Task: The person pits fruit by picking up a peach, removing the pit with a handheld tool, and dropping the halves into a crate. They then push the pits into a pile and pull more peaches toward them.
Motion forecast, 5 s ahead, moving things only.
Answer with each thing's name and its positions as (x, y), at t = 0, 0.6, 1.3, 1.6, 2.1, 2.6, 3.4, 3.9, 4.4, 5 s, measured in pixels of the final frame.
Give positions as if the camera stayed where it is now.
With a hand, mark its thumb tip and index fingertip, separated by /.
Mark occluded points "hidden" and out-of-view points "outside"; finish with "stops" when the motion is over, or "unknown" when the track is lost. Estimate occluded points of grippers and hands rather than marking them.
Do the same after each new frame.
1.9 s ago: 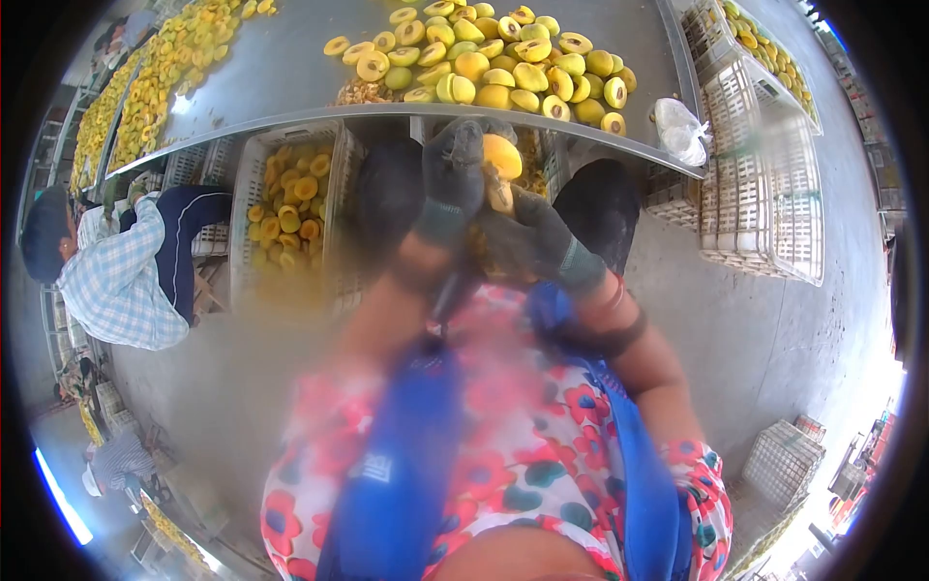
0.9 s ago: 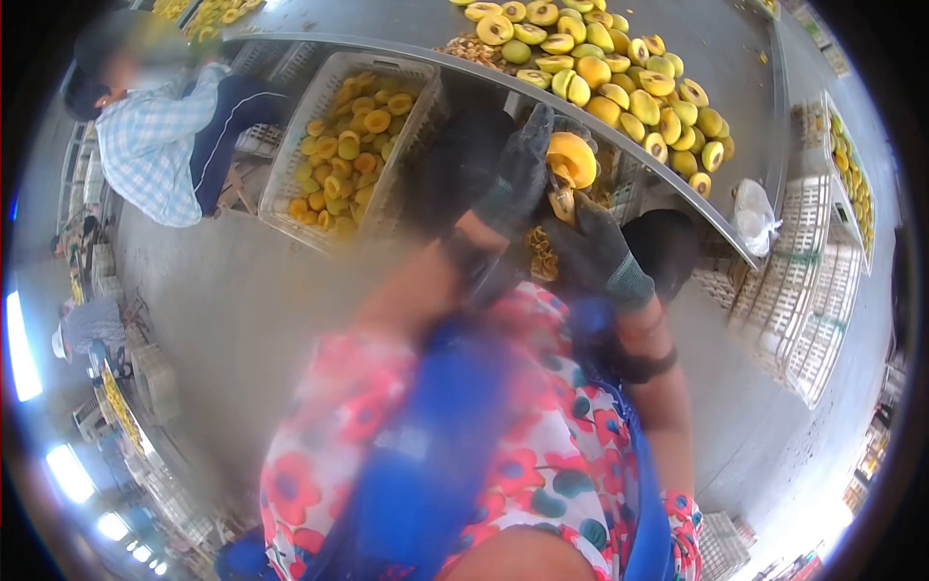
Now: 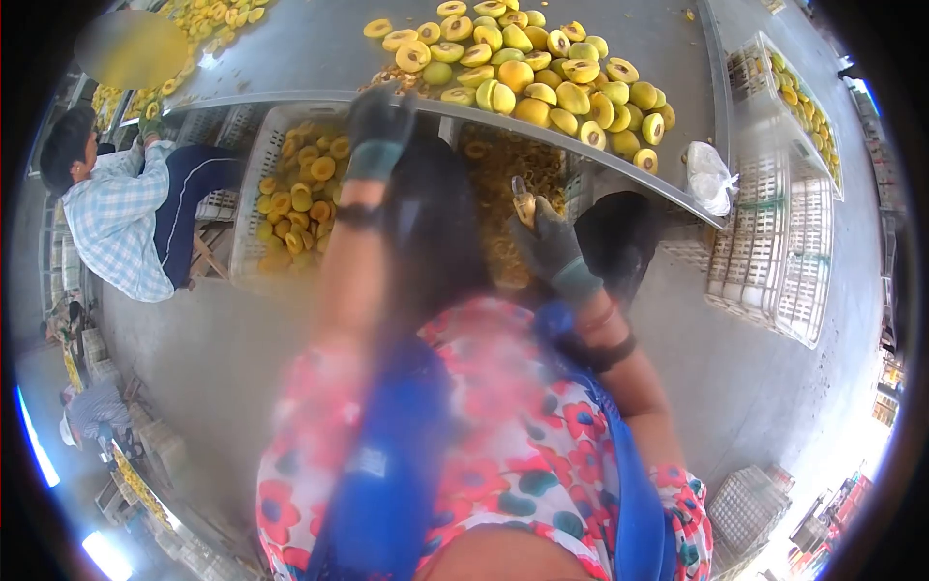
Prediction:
wooden-handled pitting tool: (524, 205) (543, 207) (561, 201) (550, 205) hidden hidden (520, 215) (536, 225) (553, 195) (565, 198)
yellow peach half: (457, 96) (471, 80) (547, 165) (571, 174) (580, 185) (582, 206) (263, 242) hidden hidden hidden
yellow peach half: (486, 94) (486, 94) (486, 94) (486, 94) (486, 94) (486, 94) (486, 94) (501, 98) (519, 112) (551, 168)
left hand: (412, 91)/(395, 87) (479, 90)/(461, 66) (526, 149)/(542, 143) (545, 157)/(559, 147) (558, 173)/(567, 149) (575, 192)/(587, 180) (292, 154)/(271, 154) (501, 94)/(495, 68) (514, 116)/(510, 87) (531, 164)/(543, 145)
right hand: (512, 221)/(529, 216) (528, 225)/(543, 216) (537, 218)/(541, 202) (537, 225)/(539, 200) (546, 250)/(534, 228) (576, 300)/(568, 290) (511, 242)/(517, 231) (520, 245)/(533, 235) (535, 216)/(544, 210) (544, 216)/(563, 205)

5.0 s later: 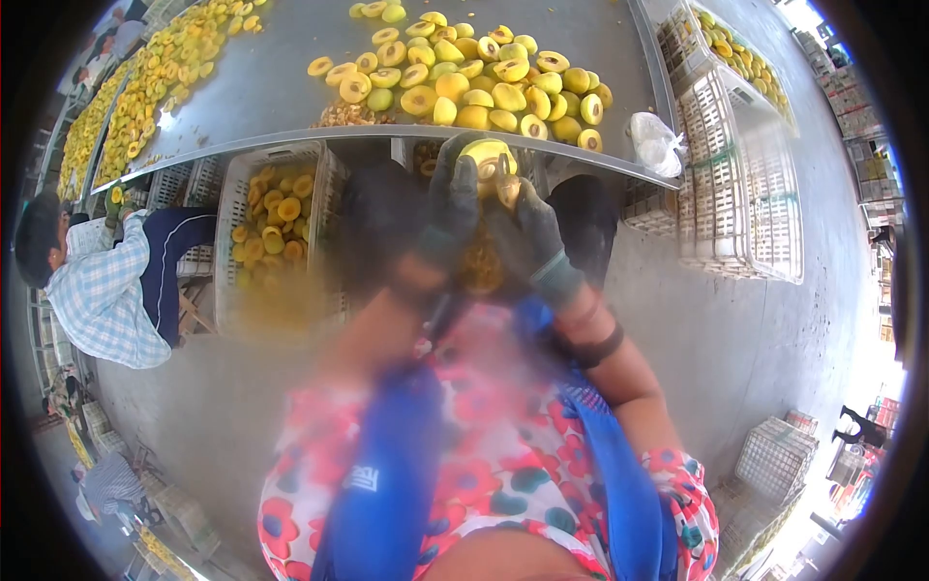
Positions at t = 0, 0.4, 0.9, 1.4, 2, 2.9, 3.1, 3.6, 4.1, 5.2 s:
wooden-handled pitting tool: (507, 186) (496, 197) (494, 210) (491, 226) (485, 201) (550, 210) (552, 207) (549, 194) (531, 194) (486, 211)
yellow peach half: (486, 160) (483, 168) (490, 178) (492, 191) (352, 177) hidden hidden hidden hidden hidden
yellow peach half: (533, 128) (533, 128) (533, 128) (533, 128) (533, 128) (533, 128) (542, 130) (524, 138) (515, 162) (472, 166)
left hand: (465, 160)/(476, 141) (468, 168)/(473, 145) (473, 168)/(485, 156) (482, 182)/(495, 169) (343, 171)/(333, 164) (542, 127)/(528, 115) (546, 128)/(538, 108) (531, 144)/(523, 122) (515, 163)/(516, 146) (480, 165)/(492, 153)
right hand: (490, 206)/(506, 193) (481, 213)/(481, 199) (484, 223)/(479, 230) (489, 236)/(490, 248) (480, 218)/(477, 229) (533, 215)/(530, 215) (536, 216)/(532, 215) (532, 210)/(537, 204) (517, 206)/(513, 197) (481, 226)/(476, 234)

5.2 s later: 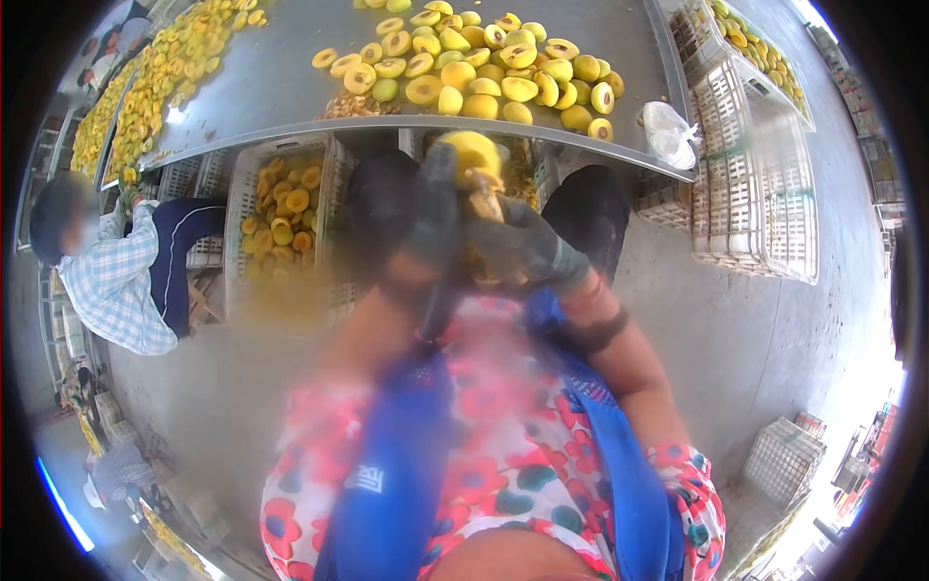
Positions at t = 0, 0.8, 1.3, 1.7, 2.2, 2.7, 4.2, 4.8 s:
wooden-handled pitting tool: (486, 203) (515, 197) (544, 162) (553, 168) (524, 185) (518, 198) (499, 201) (501, 200)
yellow peach half: (450, 100) (452, 97) (496, 150) (514, 160) (493, 164) (493, 163) hidden hidden
left hand: (477, 156)/(492, 143) (468, 101)/(444, 100) (487, 166)/(494, 129) (512, 190)/(498, 133) (470, 159)/(489, 137) (486, 159)/(498, 142) (275, 193)/(265, 196) (418, 86)/(395, 76)
right hand: (481, 219)/(475, 227) (507, 207)/(504, 212) (534, 166)/(522, 170) (532, 179)/(524, 165) (505, 203)/(517, 186) (501, 229)/(496, 219) (487, 220)/(486, 225) (490, 208)/(492, 218)

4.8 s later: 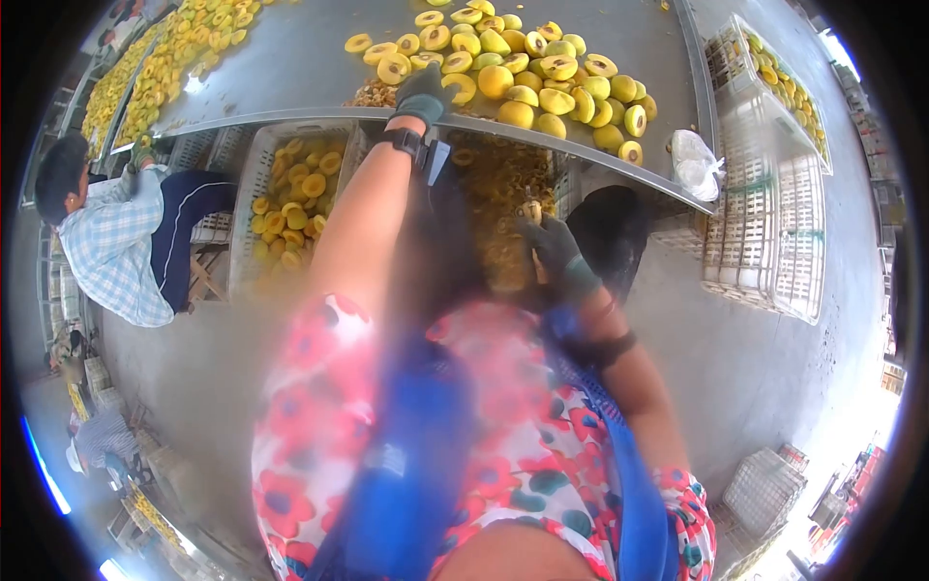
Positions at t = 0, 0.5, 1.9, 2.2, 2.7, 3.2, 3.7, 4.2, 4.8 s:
wooden-handled pitting tool: (531, 214) (533, 188) (510, 222) (532, 217) (545, 211) (552, 198) (558, 198) (564, 203) (552, 213)
yellow peach half: (457, 89) (483, 107) (478, 155) (282, 166) hidden hidden hidden hidden hidden
orange-yellow peach half: (495, 81) (495, 81) (495, 81) (495, 81) (499, 82) (491, 105) (532, 159) (541, 164) (540, 176)
left hand: (456, 85)/(433, 72) (486, 107)/(480, 95) (461, 152)/(469, 148) (296, 150)/(269, 152) (496, 96)/(513, 70) (483, 135)/(481, 109) (524, 158)/(536, 143) (545, 176)/(538, 147) (542, 178)/(549, 153)
right hand: (520, 220)/(521, 230) (516, 200)/(518, 203) (505, 238)/(501, 245) (520, 233)/(524, 236) (531, 226)/(536, 225) (535, 214)/(540, 214) (537, 214)/(537, 206) (546, 215)/(536, 212) (539, 226)/(531, 231)

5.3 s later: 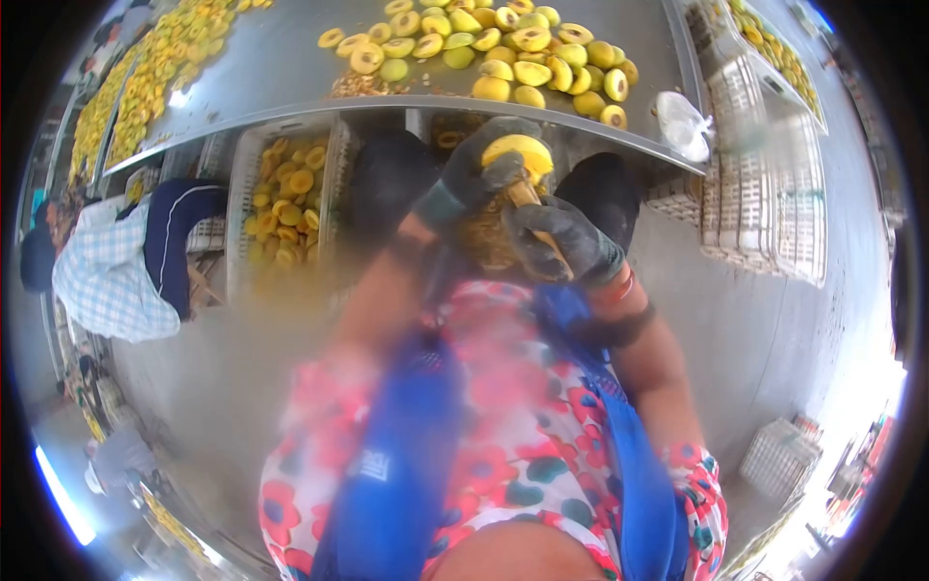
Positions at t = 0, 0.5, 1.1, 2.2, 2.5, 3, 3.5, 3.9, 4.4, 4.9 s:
wooden-handled pitting tool: (524, 198) (494, 174) (516, 171) (552, 163) (549, 169) (562, 172) (538, 174) (518, 189) (508, 205) (506, 196)
orange-yellow peach half: (517, 157) (356, 132) hidden hidden hidden hidden hidden hidden hidden hidden
yellow peach half: (496, 70) (496, 70) (495, 71) (531, 129) (516, 132) (522, 134) (515, 142) (506, 151) (515, 170) (320, 136)
left hand: (520, 158)/(531, 134) (359, 126)/(362, 121) (489, 78)/(477, 48) (519, 116)/(529, 107) (515, 127)/(517, 110) (515, 122)/(561, 107) (479, 103)/(487, 101) (463, 103)/(519, 127) (505, 137)/(533, 154) (312, 138)/(308, 137)
right hand: (521, 214)/(524, 237) (490, 189)/(483, 204) (500, 208)/(504, 205) (531, 179)/(531, 171) (544, 177)/(552, 159) (545, 180)/(566, 167) (516, 198)/(510, 188) (501, 210)/(493, 197) (499, 219)/(490, 223) (496, 217)/(499, 224)

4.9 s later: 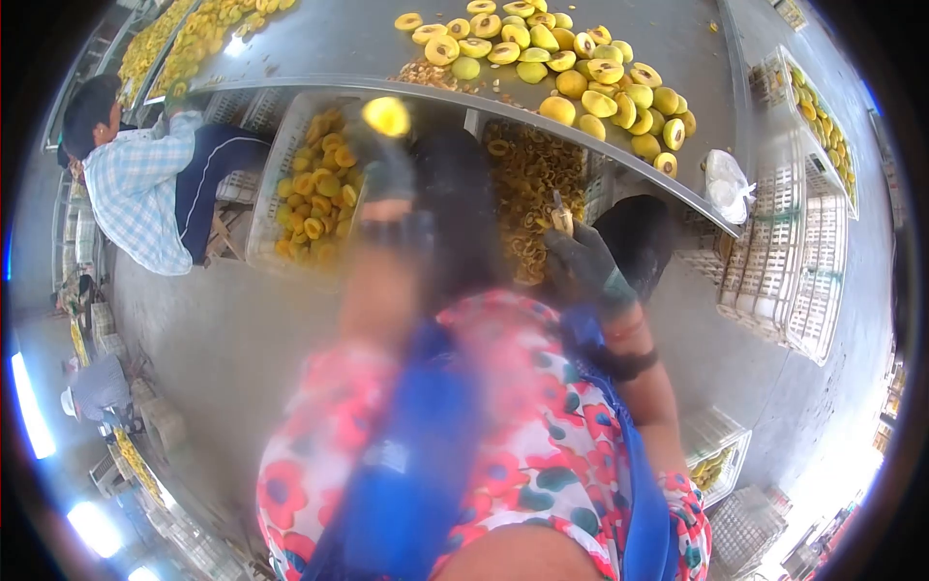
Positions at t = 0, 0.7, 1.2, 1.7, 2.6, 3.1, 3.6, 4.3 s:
wooden-handled pitting tool: (562, 219) (576, 232) (571, 225) (595, 192) (600, 204) (588, 209) (576, 217) (563, 226)
yellow peach half: (441, 51) (445, 47) (480, 48) (565, 138) (585, 160) (583, 168) (573, 179) (565, 186)
left hand: (382, 116)/(375, 114) (443, 45)/(434, 20) (493, 52)/(474, 31) (575, 128)/(580, 117) (583, 176)/(583, 137) (585, 176)/(586, 142) (570, 185)/(584, 158) (555, 182)/(577, 160)
right hand: (549, 237)/(549, 244) (565, 243)/(564, 249) (562, 233)/(564, 237) (574, 209)/(577, 206) (588, 215)/(572, 218) (573, 221)/(563, 222) (570, 235)/(561, 250) (560, 236)/(547, 246)

